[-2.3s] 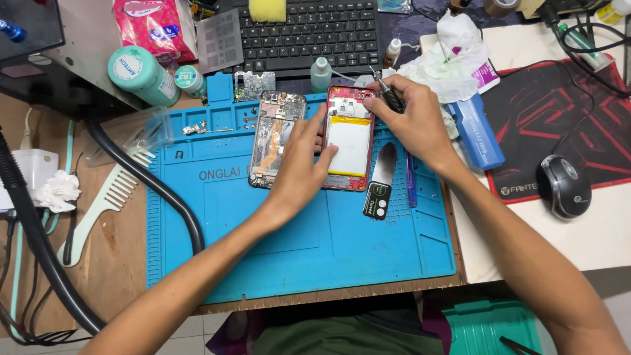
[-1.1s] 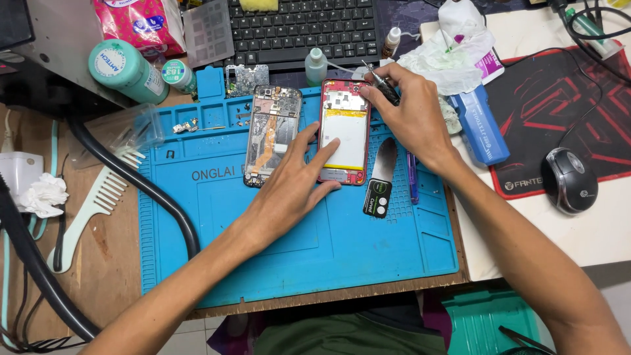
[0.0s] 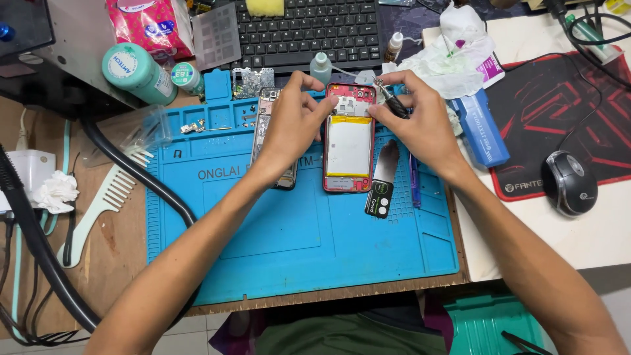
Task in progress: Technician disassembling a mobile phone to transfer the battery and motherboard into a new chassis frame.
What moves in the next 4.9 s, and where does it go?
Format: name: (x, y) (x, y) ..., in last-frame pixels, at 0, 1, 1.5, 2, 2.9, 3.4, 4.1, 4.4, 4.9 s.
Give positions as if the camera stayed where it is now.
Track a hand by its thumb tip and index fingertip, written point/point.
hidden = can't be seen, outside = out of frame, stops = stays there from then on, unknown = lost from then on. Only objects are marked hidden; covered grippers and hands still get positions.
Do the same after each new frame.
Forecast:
small black precision screwdriver: (390, 100) (389, 89) (384, 91) (388, 121) (347, 139) (347, 138) (327, 122) stops
left hand: (334, 99)/(322, 91) (345, 99)/(346, 100) (347, 162)/(352, 146) (346, 148)/(354, 127) (351, 159)/(353, 119) (352, 154)/(355, 121) (324, 139)/(331, 109) stops
right hand: (368, 107)/(372, 81) (365, 91)/(368, 88) (370, 90)/(369, 86) (367, 128)/(363, 110) (354, 130)/(357, 109) (361, 117)/(359, 115) (350, 180)/(352, 179) (351, 183)/(350, 180) (362, 167)/(357, 162)

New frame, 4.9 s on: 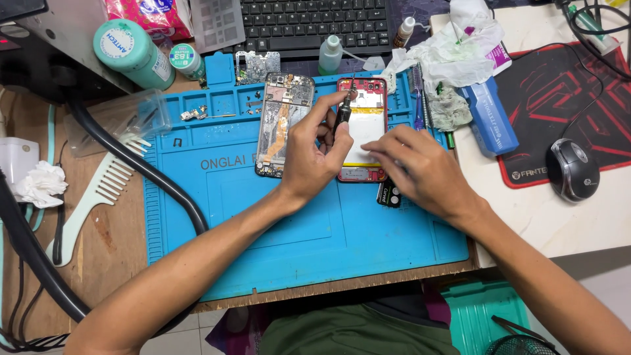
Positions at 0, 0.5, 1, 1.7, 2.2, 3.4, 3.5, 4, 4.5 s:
small black precision screwdriver: (344, 108) (351, 114) (355, 121) (340, 109) (340, 110) (352, 124) (353, 124) (355, 123) (349, 117)
left hand: (340, 127)/(349, 94) (346, 131)/(358, 100) (354, 133)/(363, 103) (334, 121)/(346, 91) (336, 124)/(346, 92) (347, 128)/(368, 100) (349, 127)/(368, 99) (349, 131)/(368, 105) (340, 124)/(363, 99)
right hand: (375, 154)/(370, 149) (367, 110)/(370, 85) (368, 97)/(369, 93) (360, 159)/(362, 157) (364, 170)/(361, 170) (370, 99)/(366, 104) (370, 100)/(369, 107) (375, 102)/(374, 106) (373, 117)/(376, 118)

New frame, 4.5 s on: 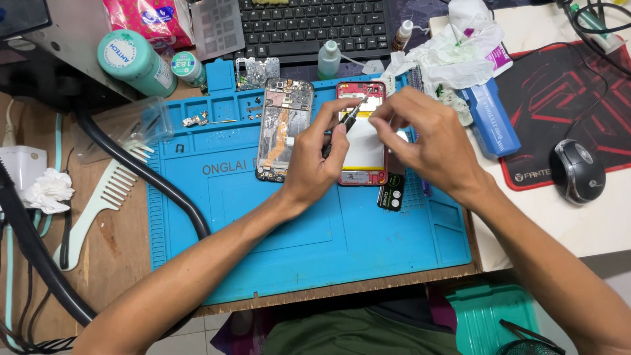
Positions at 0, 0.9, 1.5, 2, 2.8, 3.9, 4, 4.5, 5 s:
small black precision screwdriver: (347, 121) (345, 115) (352, 121) (355, 126) (346, 115) (363, 129) (364, 129) (364, 124) (342, 107)
left hand: (339, 128)/(361, 103) (333, 122)/(354, 96) (340, 126)/(363, 102) (342, 131)/(367, 109) (336, 123)/(357, 96) (365, 141)/(372, 106) (365, 142)/(372, 107) (360, 137)/(371, 105) (336, 118)/(347, 86)
right hand: (372, 121)/(374, 122) (374, 129)/(370, 120) (369, 101)/(365, 103) (382, 105)/(382, 110) (363, 172)/(356, 171) (379, 105)/(377, 101) (382, 104)/(379, 100) (381, 105)/(381, 98) (366, 161)/(367, 156)

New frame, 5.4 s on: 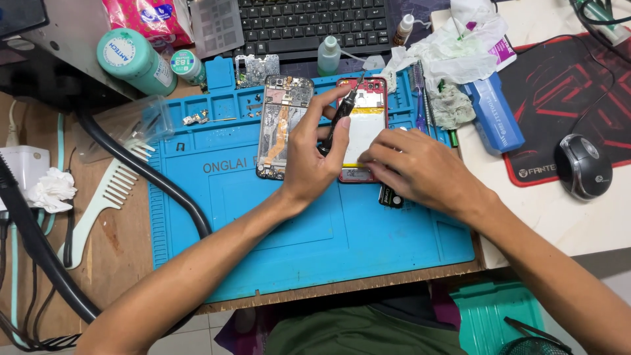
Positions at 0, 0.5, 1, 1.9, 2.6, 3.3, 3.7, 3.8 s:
red phone frame with battery: (363, 130) (363, 130) (364, 130) (363, 130) (391, 124) (528, 96) (561, 86) (557, 84)
small black precision screwdriver: (344, 107) (389, 123) (417, 118) (406, 115) (447, 109) (603, 88) (629, 79) (623, 80)
left hand: (341, 118)/(349, 84) (389, 151)/(381, 121) (338, 143)/(331, 108) (343, 137)/(343, 88) (377, 137)/(365, 81) (513, 103)/(518, 50) (538, 85)/(562, 44) (531, 81)/(560, 44)
right hand: (372, 163)/(367, 161) (390, 102)/(373, 111) (391, 132)/(393, 113) (377, 139)/(390, 100) (409, 120)/(421, 91) (544, 99)/(562, 74) (574, 91)/(591, 73) (570, 92)/(591, 74)

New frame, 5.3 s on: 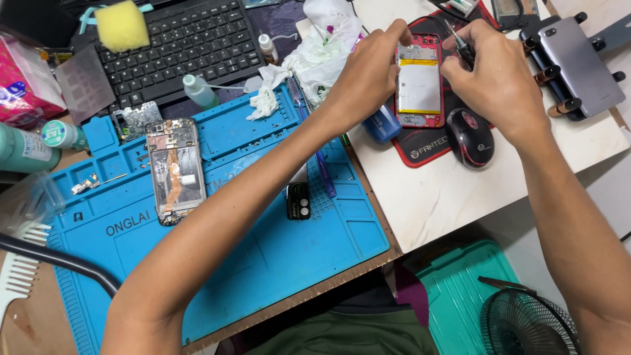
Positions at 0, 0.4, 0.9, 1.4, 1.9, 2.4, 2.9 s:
red phone frame with battery: (420, 81) (397, 87) stops
small black precision screwdriver: (463, 48) (380, 65) (247, 135) (231, 130) (220, 130) hidden hidden
gray phone chassis with orange flex cable: (177, 171) (177, 171) (183, 173) (184, 170) (204, 173) (228, 182) (229, 182)
left hand: (387, 69)/(406, 47) (316, 105)/(331, 98) (180, 156)/(178, 140) (179, 168)/(126, 136) (184, 161)/(168, 140) (215, 179)/(199, 150) (214, 181)/(195, 148)
right hand: (452, 61)/(450, 52) (372, 82)/(375, 40) (253, 145)/(241, 126) (239, 131)/(227, 118) (216, 150)/(203, 139) (214, 162)/(213, 156) (214, 161)/(213, 160)

